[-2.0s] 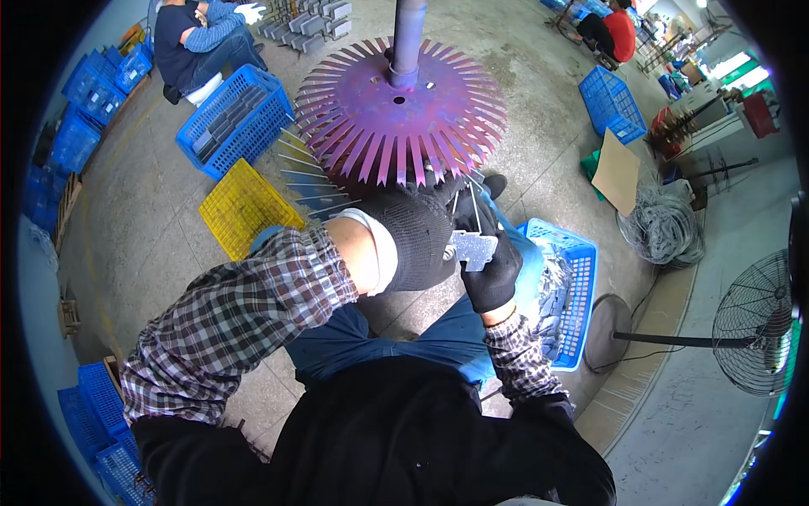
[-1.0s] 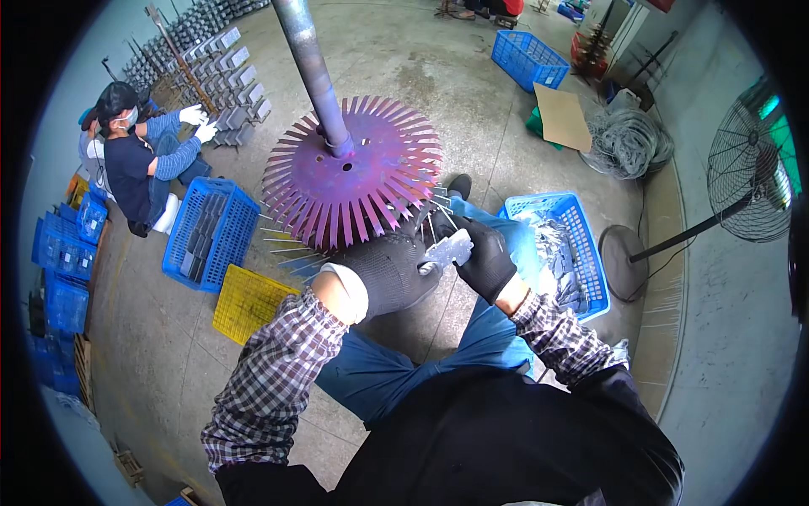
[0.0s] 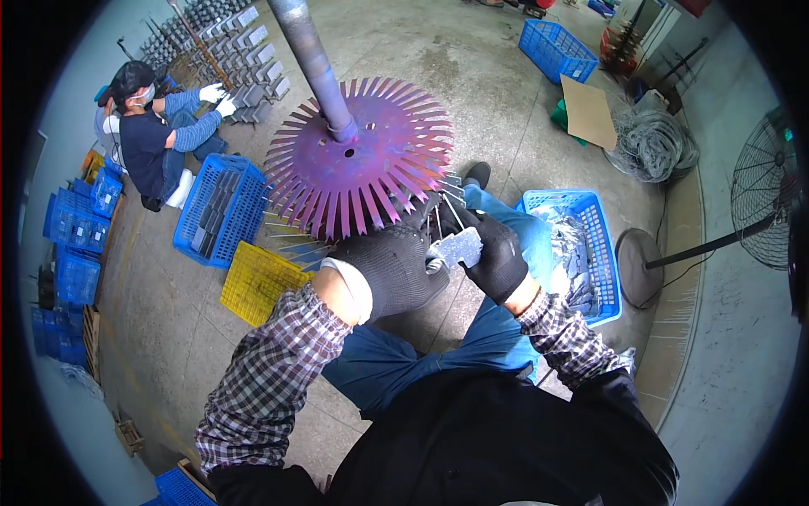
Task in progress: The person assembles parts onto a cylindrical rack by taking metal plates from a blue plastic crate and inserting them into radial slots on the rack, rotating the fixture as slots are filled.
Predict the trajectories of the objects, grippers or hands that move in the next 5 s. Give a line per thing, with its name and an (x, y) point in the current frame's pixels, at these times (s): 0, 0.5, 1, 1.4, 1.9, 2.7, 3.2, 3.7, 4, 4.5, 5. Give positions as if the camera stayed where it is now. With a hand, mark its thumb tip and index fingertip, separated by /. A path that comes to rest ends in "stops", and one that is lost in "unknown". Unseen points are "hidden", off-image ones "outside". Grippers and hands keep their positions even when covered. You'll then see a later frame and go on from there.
notched metal plate: (456, 249) (449, 248) (431, 265) (484, 292) (458, 214) (448, 210) (449, 206) (455, 205) (454, 203) (448, 203) hidden
notched metal plate: (453, 213) (436, 213) hidden hidden hidden hidden hidden hidden hidden hidden hidden
left hand: (443, 259)/(416, 245) (428, 265)/(417, 253) (420, 295)/(423, 248) (447, 315)/(476, 267) (420, 286)/(436, 234) (421, 252)/(422, 199) (432, 232)/(426, 186) (439, 217)/(435, 187) (431, 227)/(427, 200) (441, 221)/(440, 192) (406, 218)/(415, 187)
right hand: (459, 248)/(456, 198) (457, 248)/(443, 198) (509, 283)/(503, 222) (505, 308)/(497, 265) (468, 223)/(469, 226) (454, 225)/(459, 229) (451, 224)/(458, 224) (456, 219)/(463, 218) (457, 219)/(462, 214) (454, 222)/(457, 207) (451, 236)/(445, 205)

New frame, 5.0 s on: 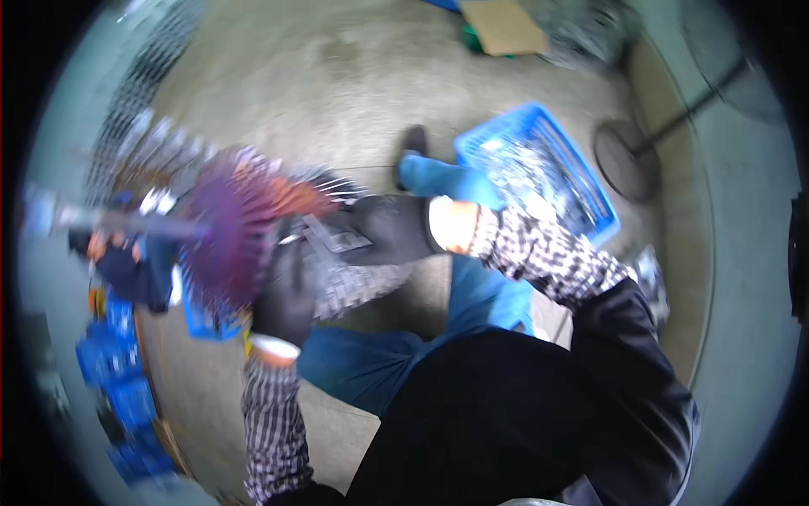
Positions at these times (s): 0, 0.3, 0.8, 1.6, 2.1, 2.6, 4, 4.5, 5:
cylindrical rack with purple slotted discs: (265, 234) (276, 228) (304, 188) (266, 258) (276, 232) (286, 241) (279, 249) stops
black pedestal fan: (714, 91) (714, 91) (714, 91) (706, 124) (706, 64) (701, 75) (675, 76) stops
left hand: (305, 258)/(301, 225) (301, 285)/(292, 247) (429, 133)/(414, 93) (229, 348)/(218, 328) (258, 249)/(242, 243) (276, 261)/(260, 245) (297, 253)/(269, 230) (284, 281)/(253, 260) (412, 300)/(416, 292)
right hand: (354, 254)/(337, 225) (555, 159)/(558, 155) (627, 165)/(635, 165) (712, 112)/(709, 115) (691, 81)/(688, 82) (694, 78)/(694, 84) (624, 23)/(621, 19) (666, 113)/(663, 114) (533, 255)/(535, 255)

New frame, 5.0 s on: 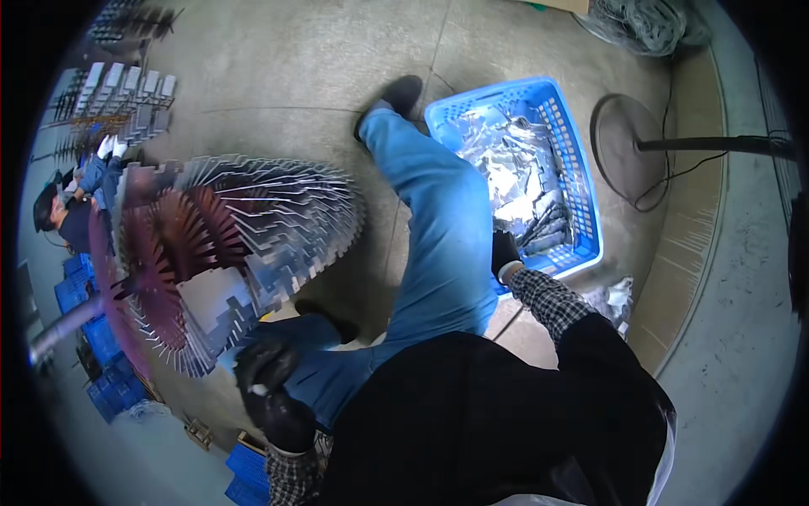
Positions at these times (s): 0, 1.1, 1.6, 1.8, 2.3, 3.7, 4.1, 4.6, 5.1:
cylindrical rack with purple slotted discs: (190, 259) (190, 259) (190, 259) (190, 259) (190, 259) (174, 252) (176, 251) (177, 251) (178, 243)
notched metal plate: hidden (519, 225) (370, 299) (366, 344) (273, 277) (241, 235) (228, 249) (222, 254) (228, 249)
left hand: (281, 393)/(299, 358) (307, 364)/(321, 348) (362, 319)/(366, 307) (351, 342)/(342, 341) (246, 379)/(202, 349) (206, 303)/(170, 265) (204, 294)/(179, 260) (206, 291)/(176, 261) (209, 288)/(186, 259)
right hand: (492, 244)/(495, 244) (535, 221)/(530, 215) (404, 301)/(408, 256) (380, 353)/(363, 324) (280, 300)/(297, 290) (247, 260)/(252, 241) (234, 271)/(228, 243) (234, 272)/(216, 241) (253, 273)/(225, 240)

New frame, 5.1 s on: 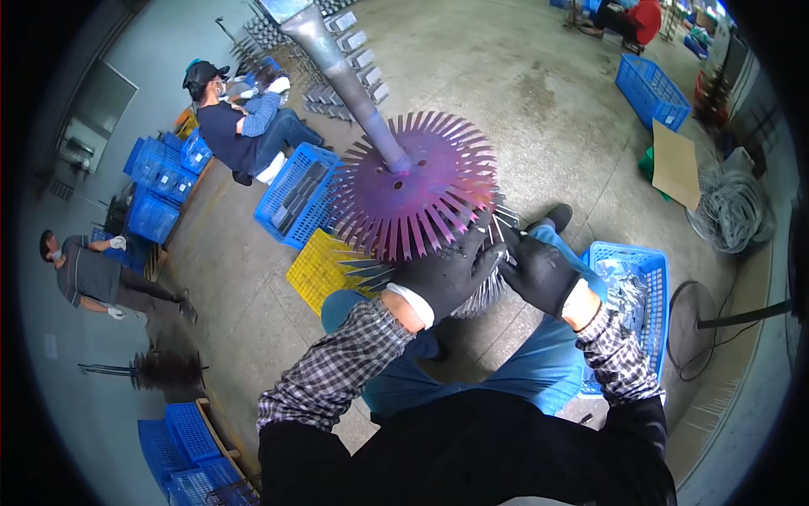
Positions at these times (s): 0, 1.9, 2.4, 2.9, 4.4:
cylindrical rack with purple slotted discs: (420, 206) (417, 230) (428, 216) stops
black pedestal fan: (762, 314) (758, 301) (760, 290) (756, 303) (756, 303)
left hand: (491, 247)/(487, 217) (397, 324)/(393, 287) (442, 309)/(445, 263) (408, 346)/(408, 314) (405, 357)/(412, 336)
right hand: (508, 265)/(503, 231) (734, 225)/(736, 225) (664, 165)/(665, 160) (716, 329)/(714, 323) (641, 332)/(634, 334)

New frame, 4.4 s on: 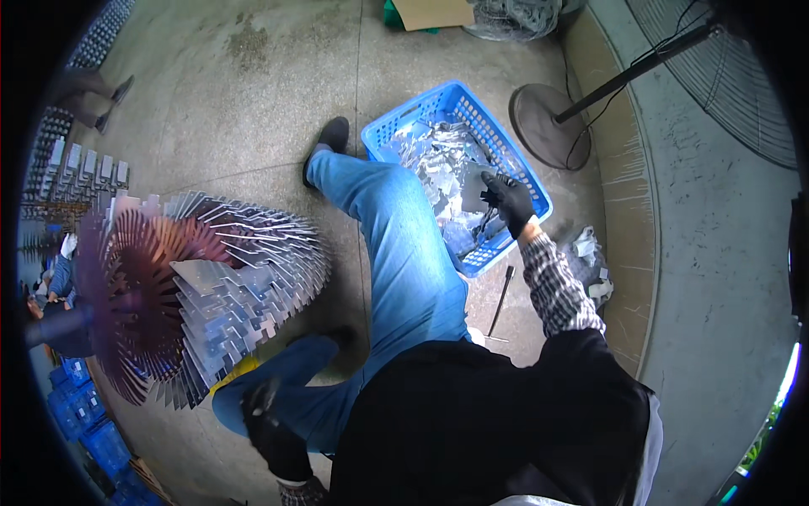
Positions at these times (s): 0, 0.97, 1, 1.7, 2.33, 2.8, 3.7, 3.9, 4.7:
cylindrical rack with purple slotted discs: (177, 291) (177, 291) (177, 291) (177, 291) (159, 303) (159, 300) (162, 299) (165, 297) (161, 304)
notched metal plate: (477, 187) (355, 210) (354, 191) (290, 209) (231, 238) (224, 244) (226, 236) (225, 238) (219, 251)
left hand: (275, 410)/(264, 387) (354, 340)/(345, 322) (351, 346)/(343, 327) (313, 409)/(302, 383) (248, 363)/(186, 317) (234, 330)/(178, 292) (201, 288)/(173, 255) stops
right hand: (490, 177)/(485, 183) (371, 241)/(360, 226) (372, 220)/(360, 201) (299, 223)/(297, 206) (239, 250)/(234, 230) (232, 258)/(225, 238) (237, 255)/(229, 242) (236, 254)/(226, 238) (245, 259)/(218, 242)

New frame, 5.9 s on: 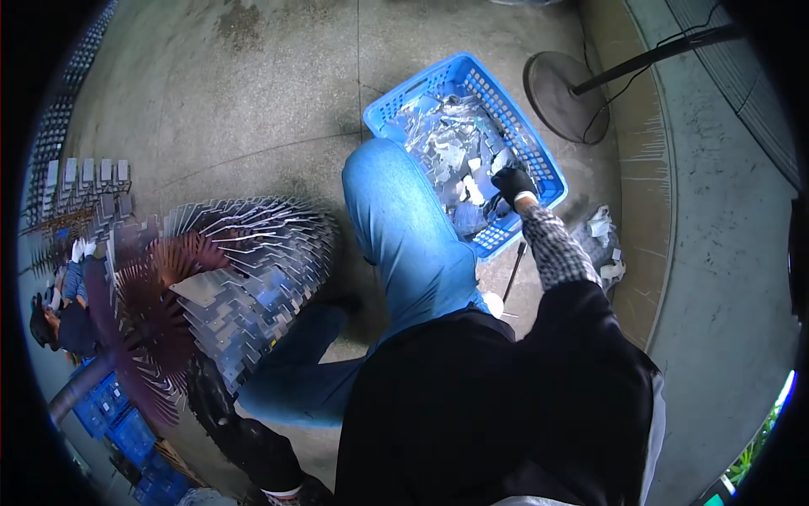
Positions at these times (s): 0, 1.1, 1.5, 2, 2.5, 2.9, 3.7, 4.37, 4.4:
cylindrical rack with purple slotted discs: (177, 304) (151, 343) (148, 335) (151, 336) (151, 334) (152, 331) (152, 342) (158, 343) (158, 344)
notched metal plate: (501, 163) (241, 246) (215, 244) (219, 251) (220, 250) (218, 250) (219, 253) (210, 253) (210, 253)
left hand: (240, 411)/(207, 373) (275, 387)/(269, 362) (245, 383)/(204, 346) (224, 364)/(188, 325) (220, 353)/(179, 317) (217, 352)/(182, 314) (198, 324)/(166, 291) (193, 303)/(169, 278) (193, 303)/(169, 278)
right hand: (495, 181)/(499, 175) (261, 261)/(246, 243) (226, 259)/(242, 247) (230, 268)/(245, 253) (229, 268)/(245, 254) (228, 270)/(244, 256) (233, 273)/(219, 259) (229, 269)/(209, 256) (229, 269)/(208, 256)

